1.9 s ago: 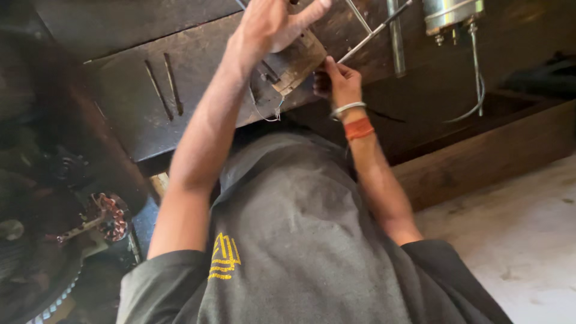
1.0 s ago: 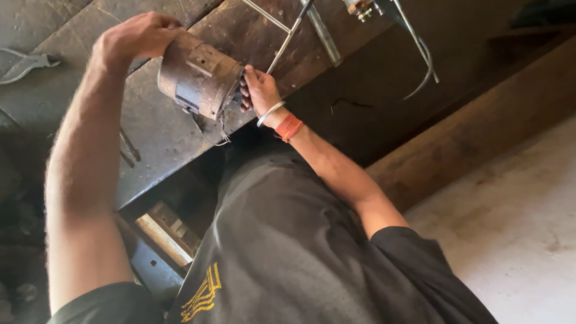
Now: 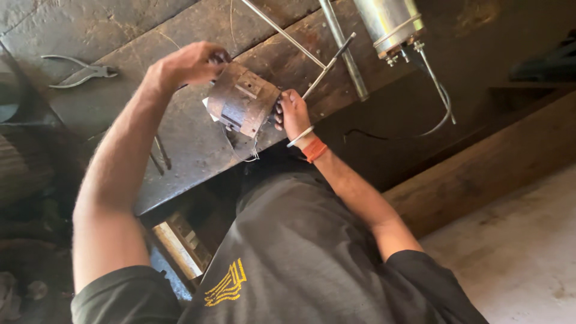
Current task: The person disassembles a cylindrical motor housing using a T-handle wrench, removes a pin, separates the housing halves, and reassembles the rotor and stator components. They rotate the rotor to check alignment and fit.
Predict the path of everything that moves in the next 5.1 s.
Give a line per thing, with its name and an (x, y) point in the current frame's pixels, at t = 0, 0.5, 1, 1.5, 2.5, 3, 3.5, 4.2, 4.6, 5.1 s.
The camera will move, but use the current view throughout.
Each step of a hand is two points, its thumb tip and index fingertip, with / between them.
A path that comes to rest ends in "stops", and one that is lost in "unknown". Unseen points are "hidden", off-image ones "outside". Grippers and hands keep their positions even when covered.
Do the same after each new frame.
long thin through-bolt: hidden hidden hidden hidden (222, 77) (214, 77) (212, 108) (208, 150) (196, 141) (221, 144)
left hand: (224, 63)/(226, 61) (232, 56)/(225, 61) (232, 56)/(229, 55) (238, 56)/(233, 58) (227, 49)/(223, 54) (218, 50)/(222, 60) (131, 30)/(135, 39) (181, 146)/(192, 148) (167, 139)/(176, 141) (190, 145)/(199, 134)
right hand: (281, 93)/(280, 101) (281, 94)/(280, 98) (283, 94)/(282, 97) (284, 95)/(284, 97) (289, 97)/(286, 96) (288, 98)/(285, 98) (289, 102)/(290, 99) (293, 103)/(296, 98) (276, 106)/(278, 103) (282, 107)/(285, 101)

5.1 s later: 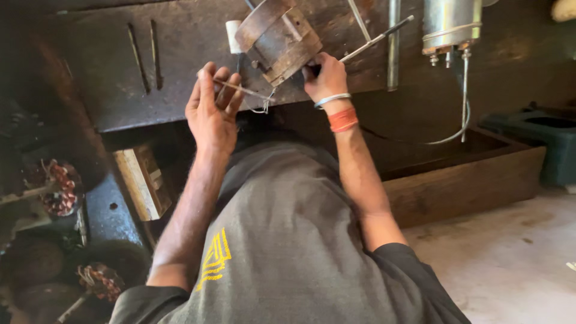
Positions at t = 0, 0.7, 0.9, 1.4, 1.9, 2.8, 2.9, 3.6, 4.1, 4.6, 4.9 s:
long thin through-bolt: (236, 87) (274, 102) (277, 106) (273, 101) (273, 102) (274, 97) (277, 96) (274, 94) (270, 93) (272, 94) (268, 90)
left hand: (201, 76)/(212, 67) (251, 83)/(257, 74) (256, 90)/(263, 81) (268, 99)/(274, 88) (271, 99)/(278, 92) (282, 102)/(286, 90) (282, 101)/(288, 88) (275, 99)/(282, 85) (274, 98)/(280, 86) (274, 99)/(278, 86) (272, 95)/(276, 84)
right hand: (305, 70)/(311, 65) (312, 122)/(309, 121) (312, 123)/(309, 123) (313, 121)/(318, 113) (304, 120)/(310, 114) (307, 125)/(313, 119) (316, 122)/(316, 113) (307, 118)/(313, 114) (316, 111)/(319, 94) (317, 102)/(313, 89) (309, 107)/(313, 87)

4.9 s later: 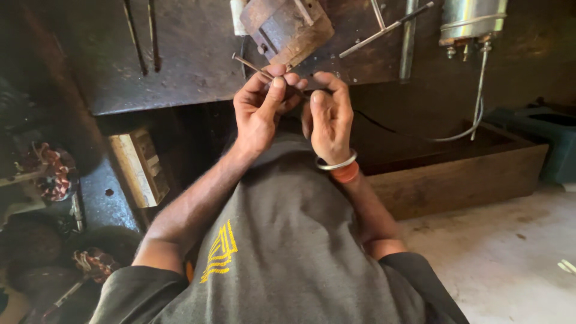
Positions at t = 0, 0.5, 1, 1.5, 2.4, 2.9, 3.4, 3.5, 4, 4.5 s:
rusty cylindrical motor housing: (286, 25) (286, 25) (286, 25) (286, 25) (319, 21) (322, 18) (325, 21) (325, 20) (326, 20) (332, 16)
long thin through-bolt: (272, 77) (277, 82) (253, 73) (187, 44) stops
T-handle socket wrench: (378, 14) (378, 14) (378, 14) (362, 66) (344, 124) (344, 121) (339, 121) (342, 121) (342, 119) (348, 113)
left hand: (277, 84)/(282, 72) (283, 88)/(288, 73) (261, 81)/(267, 71) (268, 74)/outside (295, 50)/outside (297, 50)/outside (301, 50)/outside (300, 50)/outside (301, 50)/outside (307, 61)/outside

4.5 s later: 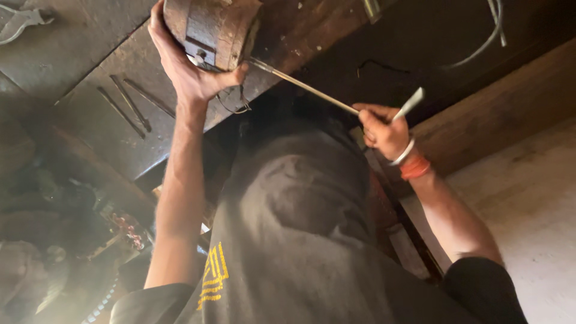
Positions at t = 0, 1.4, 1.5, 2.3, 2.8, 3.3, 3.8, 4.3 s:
rusty cylindrical motor housing: (212, 27) (189, 54) (197, 52) (183, 58) (189, 56) (187, 57) (187, 57) (181, 59)
left hand: (243, 67)/(160, 6) (239, 78)/(180, 31) (242, 75)/(190, 32) (240, 77)/(172, 22) (243, 77)/(178, 20) (244, 74)/(181, 22) stops
right hand: (364, 115)/(356, 106) (335, 111)/(333, 112) (336, 111)/(334, 108) (324, 110)/(338, 100) (320, 105)/(325, 102) (314, 105)/(315, 108) (304, 106)/(314, 104) (312, 104)/(322, 95)

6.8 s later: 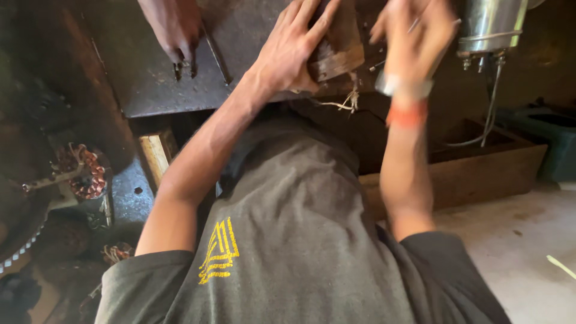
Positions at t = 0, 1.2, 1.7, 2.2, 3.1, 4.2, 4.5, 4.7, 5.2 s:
rusty cylindrical motor housing: (331, 40) hidden hidden (367, 32) (367, 19) stops
right hand: outside (396, 67)/(380, 64) (386, 66)/(382, 65) (389, 60)/(390, 69) (393, 55)/(392, 61) (378, 61)/(388, 55) (379, 59)/(389, 54) (377, 61)/(388, 55) (373, 67)/(378, 68)

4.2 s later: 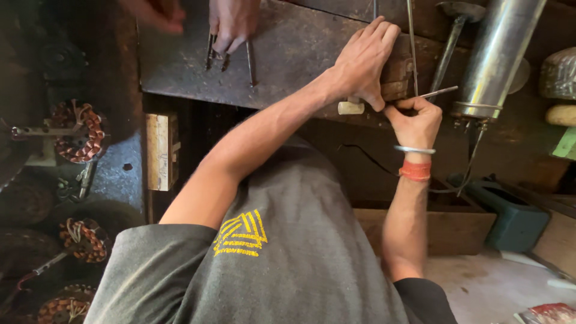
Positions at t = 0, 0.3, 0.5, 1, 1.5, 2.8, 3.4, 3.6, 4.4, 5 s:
left hand: (375, 100)/(393, 30) (376, 100)/(394, 28) (376, 100)/(394, 28) (375, 99)/(393, 31) (375, 98)/(393, 28) (373, 99)/(395, 23) (375, 100)/(395, 28) (375, 100)/(395, 29) (375, 101)/(396, 29) (412, 41)/(416, 31)
right hand: (388, 106)/(396, 104) (390, 105)/(397, 103) (388, 106)/(398, 103) (384, 109)/(387, 112) (388, 107)/(392, 106) (391, 109)/(398, 106) (389, 108)/(398, 106) (391, 107)/(400, 105) (390, 107)/(397, 106) (396, 106)/(396, 102)

